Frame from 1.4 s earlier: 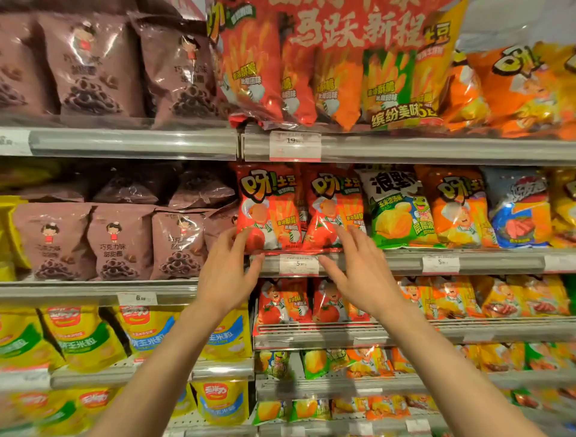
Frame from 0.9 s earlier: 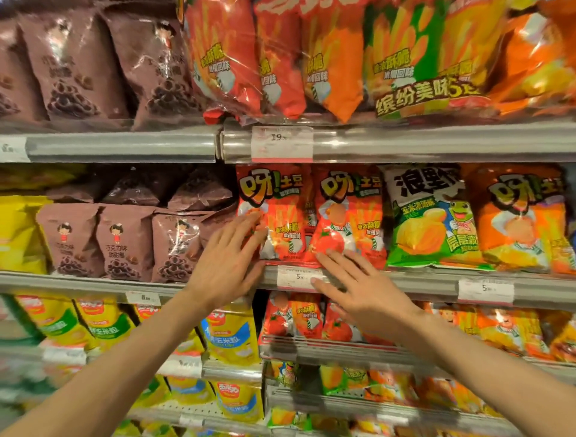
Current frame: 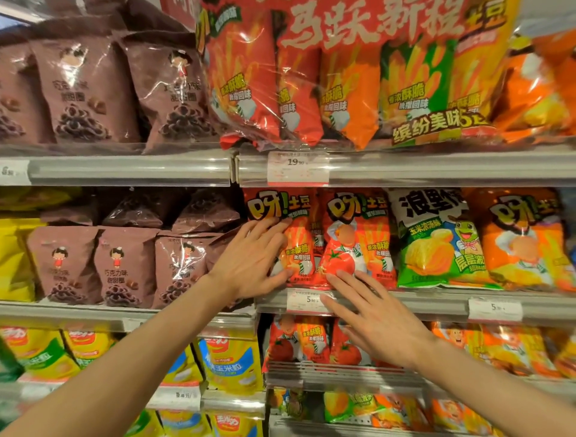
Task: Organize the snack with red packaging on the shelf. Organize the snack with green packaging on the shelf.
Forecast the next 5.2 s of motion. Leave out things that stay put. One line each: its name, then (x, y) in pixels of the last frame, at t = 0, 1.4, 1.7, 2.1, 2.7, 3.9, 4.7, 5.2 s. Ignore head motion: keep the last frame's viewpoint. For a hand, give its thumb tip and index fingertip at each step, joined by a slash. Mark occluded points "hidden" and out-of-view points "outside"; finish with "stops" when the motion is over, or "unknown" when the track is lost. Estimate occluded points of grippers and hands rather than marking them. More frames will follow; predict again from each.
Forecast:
left hand: (295, 269)/(281, 246) (313, 298)/(314, 327) (313, 296)/(317, 333) (311, 299)/(316, 338) (430, 388)/(408, 363) (487, 312)/(500, 325) (453, 290)/(441, 271) (464, 281)/(442, 258)
right hand: (345, 330)/(327, 291) (371, 276)/(378, 232) (371, 274)/(378, 232) (375, 293)/(386, 254) (511, 417)/(498, 372) (539, 334)/(523, 303) (537, 346)/(520, 306) (538, 346)/(522, 306)

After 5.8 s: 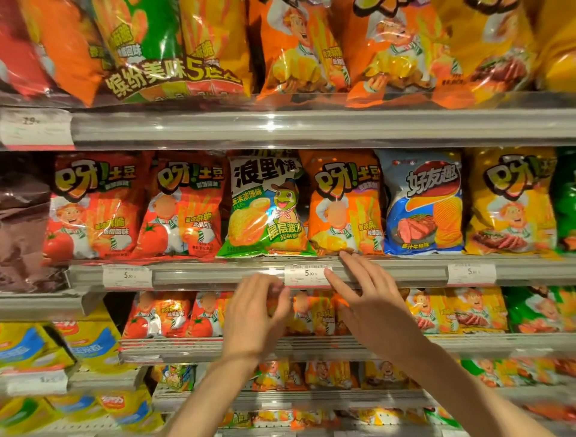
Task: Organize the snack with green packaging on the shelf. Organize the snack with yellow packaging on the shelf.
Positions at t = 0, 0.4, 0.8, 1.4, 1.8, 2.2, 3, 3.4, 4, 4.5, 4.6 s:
left hand: (292, 292)/(280, 296) (310, 271)/(324, 306) (311, 271)/(329, 301) (310, 271)/(321, 303) (309, 270)/(322, 300) (327, 293)/(331, 296) (539, 358)/(496, 336) (470, 294)/(460, 300) (446, 276)/(451, 310) (424, 271)/(398, 241) (423, 269)/(398, 240)
right hand: (348, 304)/(333, 270) (360, 254)/(368, 222) (350, 241)/(364, 199) (342, 243)/(357, 200) (357, 292)/(374, 251) (363, 318)/(376, 278) outside/(567, 337) (564, 323)/(551, 293) (489, 298)/(479, 262) stops

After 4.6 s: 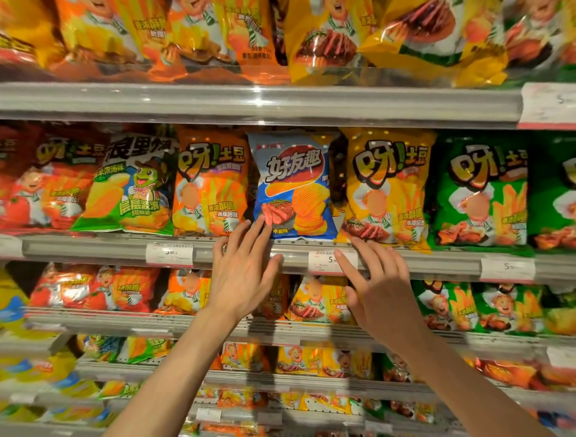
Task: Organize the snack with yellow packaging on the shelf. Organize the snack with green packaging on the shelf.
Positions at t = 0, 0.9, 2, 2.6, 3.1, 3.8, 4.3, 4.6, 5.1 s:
left hand: (277, 254)/(265, 224) (326, 260)/(335, 271) (330, 259)/(336, 273) (332, 265)/(335, 282) (430, 341)/(398, 316) (536, 321)/(522, 315) (496, 261)/(505, 278) (498, 258)/(510, 281) (496, 258)/(505, 280)
right hand: (352, 287)/(344, 250) (393, 237)/(421, 209) (363, 220)/(405, 180) (390, 309)/(413, 272) (474, 365)/(475, 327) outside (529, 295)/(520, 265) (531, 300)/(525, 265) (548, 244)/(546, 205)

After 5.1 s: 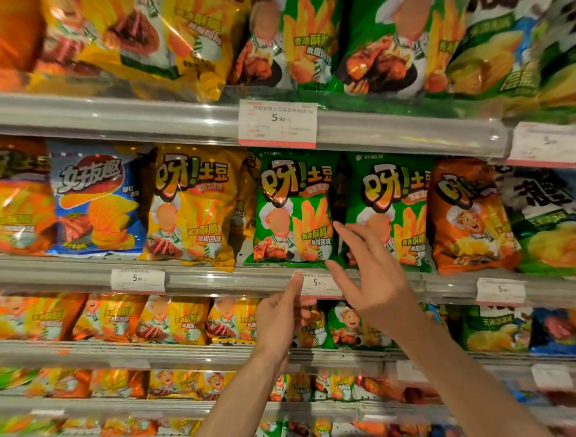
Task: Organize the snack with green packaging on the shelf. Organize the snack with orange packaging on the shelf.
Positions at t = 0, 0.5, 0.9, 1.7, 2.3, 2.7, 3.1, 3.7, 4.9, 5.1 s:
left hand: (298, 274)/(314, 296) (299, 273)/(312, 298) (300, 276)/(315, 296) (321, 278)/(340, 307) (319, 279)/(333, 307) (326, 324)/(318, 308) (367, 375)/(346, 347) (513, 374)/(493, 355) (493, 281)/(483, 301) (497, 252)/(479, 231)
right hand: (329, 261)/(336, 221) (306, 249)/(320, 195) (311, 249)/(325, 196) (372, 242)/(399, 201) (370, 262)/(400, 220) (367, 356)/(388, 308) (426, 406)/(427, 366) outside/(558, 358) (533, 319)/(515, 287) (532, 318)/(514, 286)

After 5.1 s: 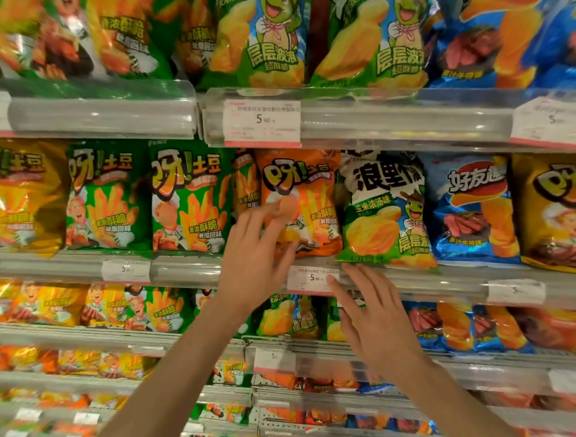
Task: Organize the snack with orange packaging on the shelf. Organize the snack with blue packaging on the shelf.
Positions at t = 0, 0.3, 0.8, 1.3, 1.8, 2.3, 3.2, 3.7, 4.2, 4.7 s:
left hand: (294, 239)/(286, 218) (304, 236)/(306, 206) (294, 244)/(290, 226) (320, 282)/(332, 300) (323, 280)/(334, 300) (319, 279)/(333, 298) (346, 381)/(336, 343) (472, 382)/(437, 345) (532, 346)/(529, 329) (513, 287)/(521, 307)
right hand: (345, 309)/(337, 276) (347, 309)/(338, 275) (347, 310)/(337, 276) (371, 286)/(368, 263) (365, 239)/(401, 195) (359, 236)/(394, 196) (390, 411)/(400, 364) (533, 406)/(526, 373) outside (551, 315)/(541, 281)

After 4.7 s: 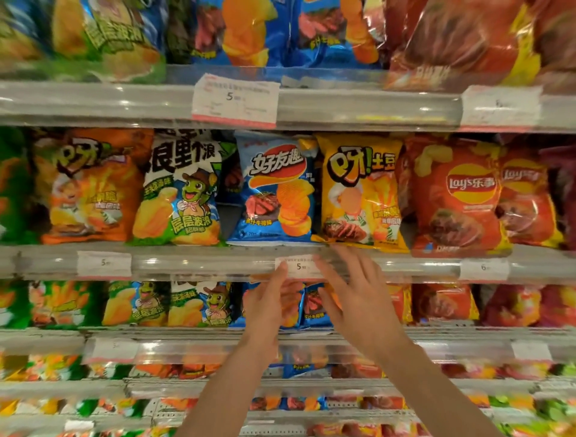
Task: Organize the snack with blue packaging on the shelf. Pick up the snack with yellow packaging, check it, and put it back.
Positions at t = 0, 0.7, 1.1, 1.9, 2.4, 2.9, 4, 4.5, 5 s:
left hand: (288, 263)/(300, 282) (283, 259)/(293, 274) (283, 260)/(294, 275) (301, 263)/(318, 287) (302, 264)/(319, 289) (296, 265)/(320, 288) (314, 323)/(304, 289) (353, 243)/(339, 216) (356, 208)/(341, 181)
right hand: (326, 288)/(321, 257) (297, 230)/(302, 198) (284, 230)/(283, 204) (350, 234)/(376, 192) (345, 235)/(365, 198) (351, 237)/(377, 201) (394, 349)/(413, 308) (444, 264)/(451, 228) (384, 216)/(395, 188)

